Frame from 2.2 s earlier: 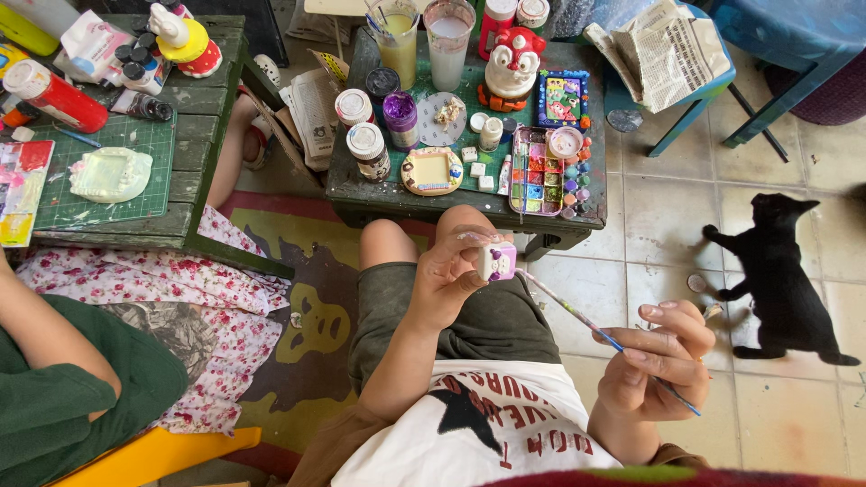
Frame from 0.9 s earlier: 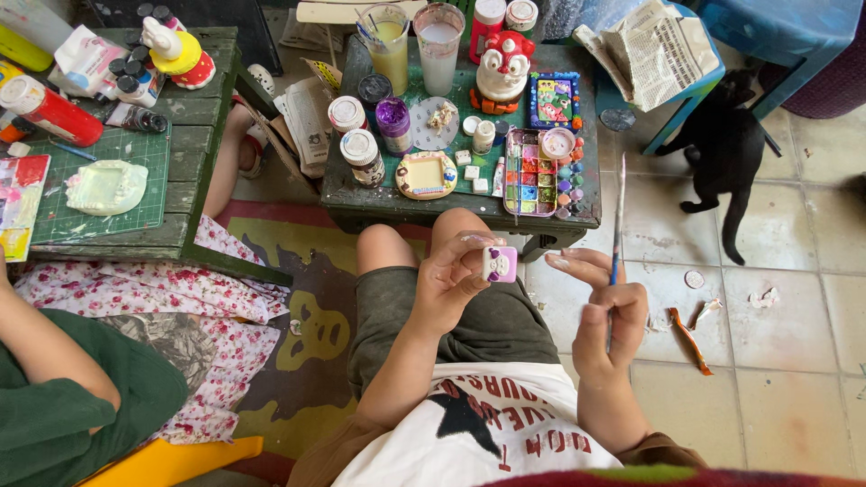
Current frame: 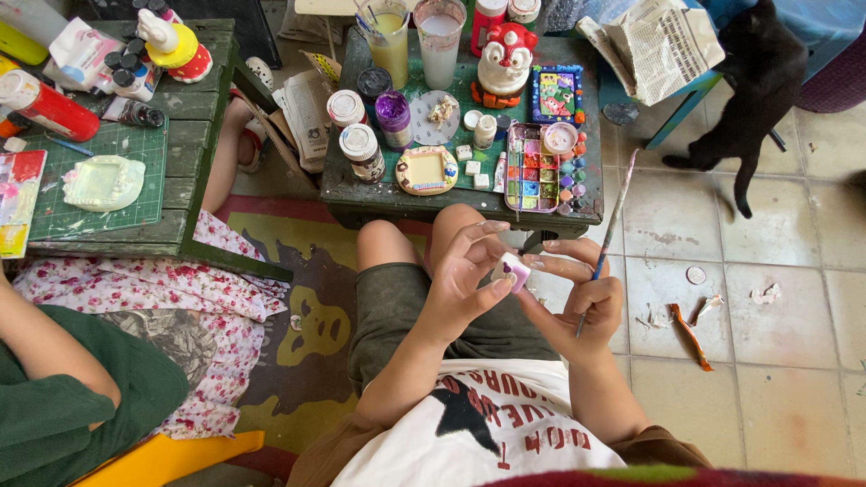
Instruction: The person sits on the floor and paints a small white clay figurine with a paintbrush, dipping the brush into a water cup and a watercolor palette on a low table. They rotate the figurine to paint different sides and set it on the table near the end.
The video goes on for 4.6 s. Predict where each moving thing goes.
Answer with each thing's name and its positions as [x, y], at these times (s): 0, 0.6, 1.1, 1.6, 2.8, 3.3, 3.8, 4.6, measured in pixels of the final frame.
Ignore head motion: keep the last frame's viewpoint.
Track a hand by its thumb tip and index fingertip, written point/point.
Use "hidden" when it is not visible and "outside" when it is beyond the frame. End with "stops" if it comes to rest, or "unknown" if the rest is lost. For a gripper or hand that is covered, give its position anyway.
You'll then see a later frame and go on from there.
small white and purple clay figurine: [511, 272] [481, 246] [478, 244] stops
thin blue-handled paintbrush: [606, 243] [625, 265] [573, 309] [573, 316] [567, 314] stops
left hand: [508, 283]/[503, 226] [469, 254]/[477, 216] [466, 250]/[478, 219] stops
right hand: [517, 287]/[572, 294] [656, 317]/[648, 277] [591, 320]/[581, 310] [588, 321]/[576, 314] [577, 316]/[567, 312] stops

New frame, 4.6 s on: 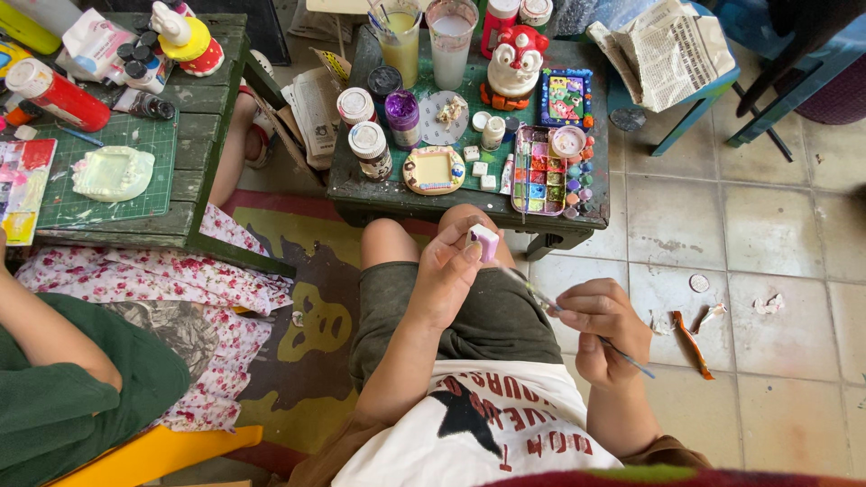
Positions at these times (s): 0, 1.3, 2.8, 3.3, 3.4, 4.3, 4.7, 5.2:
small white and purple clay figurine: [483, 243] [491, 251] [452, 236] [450, 236] [451, 234] [465, 249] stops
thin blue-handled paintbrush: [572, 318] [585, 289] [585, 177] [581, 174] [577, 174] [570, 262] stops
left hand: [473, 248]/[484, 222] [488, 259]/[482, 228] [456, 245]/[442, 226] [453, 244]/[441, 226] [454, 244]/[444, 225] [461, 262]/[456, 232] stops
right hand: [582, 320]/[571, 316] [602, 294]/[587, 291] [570, 179]/[570, 178] [563, 174]/[564, 173] [562, 174]/[561, 174] [579, 261]/[576, 266] stops

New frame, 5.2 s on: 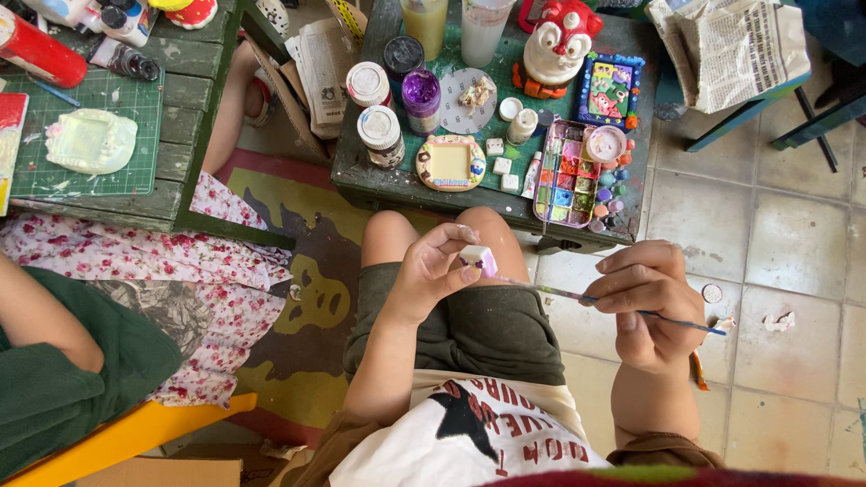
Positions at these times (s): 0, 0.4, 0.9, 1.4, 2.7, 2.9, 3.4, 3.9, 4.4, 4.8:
small white and purple clay figurine: [479, 260] [481, 260] [482, 261] [483, 260] [502, 259] stops
thin blue-handled paintbrush: [608, 304] [602, 301] [606, 300] [605, 297] [624, 338] [632, 348] [624, 344] [618, 336] [622, 337] [613, 338]
left hand: [475, 273]/[473, 241] [476, 274]/[474, 240] [477, 273]/[477, 240] [477, 272]/[479, 240] [493, 272]/[504, 241] stops
right hand: [612, 299]/[604, 299] [610, 300]/[601, 299] [611, 296]/[604, 296] [611, 296]/[604, 294] [637, 348]/[629, 344] [642, 351]/[634, 349] [632, 346]/[622, 344] [630, 342]/[623, 342] [633, 339]/[626, 338] [625, 340]/[618, 341]

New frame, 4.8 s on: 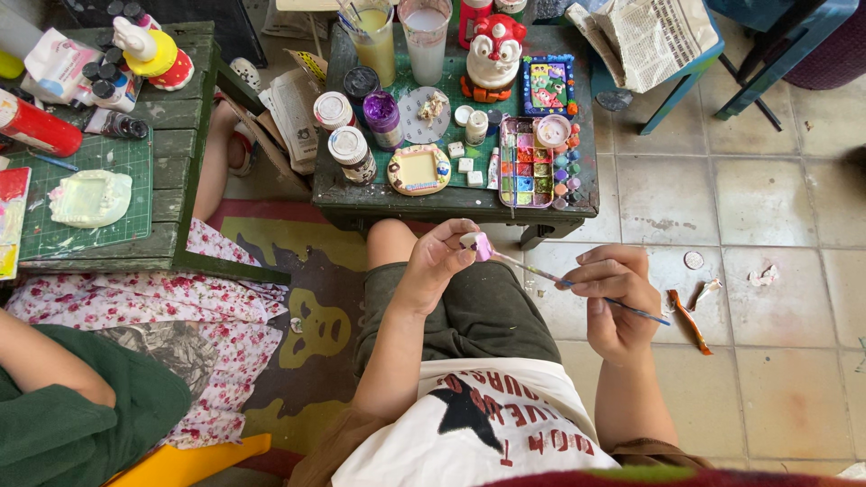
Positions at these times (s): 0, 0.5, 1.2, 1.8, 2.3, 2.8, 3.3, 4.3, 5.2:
small white and purple clay figurine: [478, 245] [483, 250] [485, 252] [488, 252] [488, 255] [485, 256] [484, 255] [490, 253] [465, 232]
thin blue-handled paintbrush: [579, 288] [581, 279] [595, 285] [595, 276] [601, 268] [604, 285] [594, 285] [592, 262] [587, 164]
left hand: [471, 256]/[477, 232] [476, 261]/[479, 233] [480, 265]/[481, 234] [489, 269]/[477, 228] [487, 271]/[477, 229] [483, 267]/[477, 231] [483, 265]/[477, 233] [487, 269]/[470, 229] [461, 238]/[455, 221]
right hand: [589, 288]/[583, 291] [593, 283]/[585, 283] [602, 282]/[595, 282] [607, 274]/[595, 276] [616, 268]/[603, 267] [624, 282]/[608, 280] [602, 280]/[596, 284] [604, 257]/[591, 260] [593, 165]/[591, 164]

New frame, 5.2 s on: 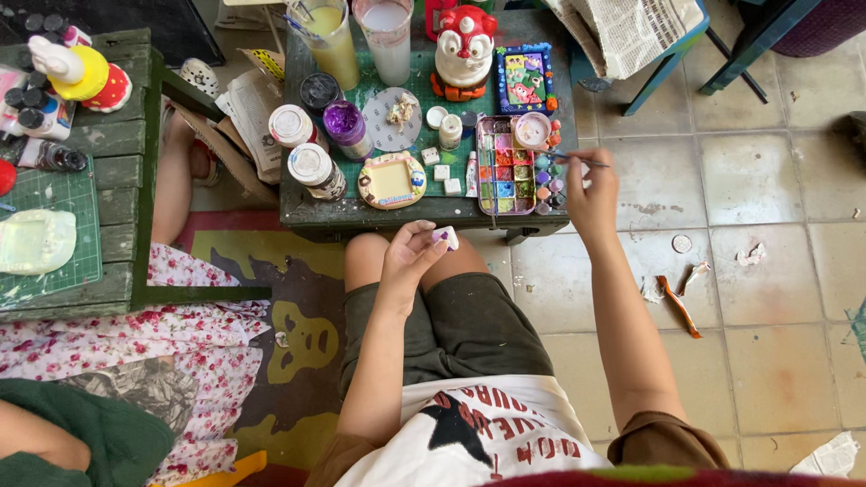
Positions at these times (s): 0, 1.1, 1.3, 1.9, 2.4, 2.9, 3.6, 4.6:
small white and purple clay figurine: [445, 238] [437, 247] [436, 246] [435, 230] [452, 254] stops
thin blue-handled paintbrush: [568, 157] [551, 148] [552, 145] [574, 168] [590, 289] [574, 307] [570, 295] [572, 299]
left hand: [441, 245]/[434, 227] [432, 253]/[428, 238] [431, 252]/[427, 238] [427, 237]/[422, 219] [440, 261]/[439, 234] stops
right hand: [574, 158]/[573, 157] [529, 146]/[530, 145] [530, 142]/[531, 142] [595, 162]/[590, 165] [623, 296]/[618, 289] [584, 304]/[584, 302] [587, 293]/[587, 292] [589, 299]/[589, 298]

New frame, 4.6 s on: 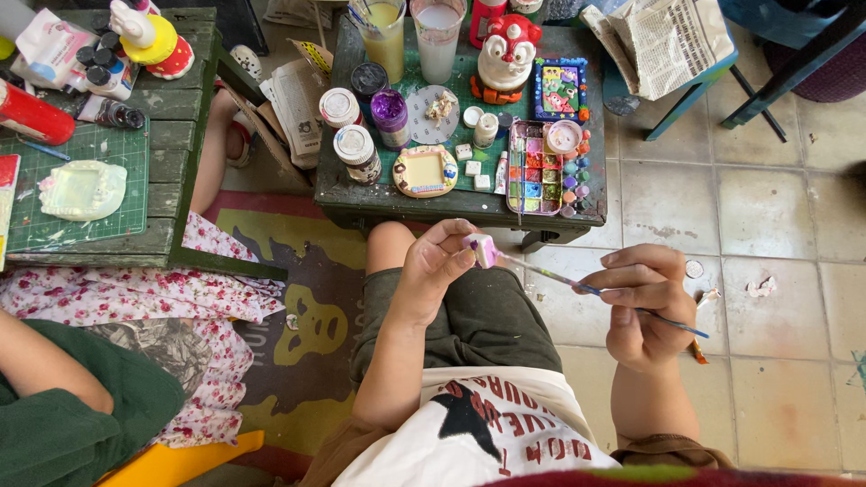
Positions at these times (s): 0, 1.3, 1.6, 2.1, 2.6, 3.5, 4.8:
thin blue-handled paintbrush: [599, 294] [602, 291] [607, 291] [610, 292] [641, 271] [620, 275] [596, 284]
left hand: [471, 256]/[473, 233] [479, 259]/[477, 229] [478, 258]/[476, 227] [480, 257]/[476, 227] [485, 261]/[466, 223] stops
right hand: [617, 294]/[616, 294] [611, 283]/[611, 288] [618, 285]/[617, 288] [622, 284]/[618, 287] [679, 275]/[671, 267] [637, 267]/[632, 263] [603, 270]/[605, 276]

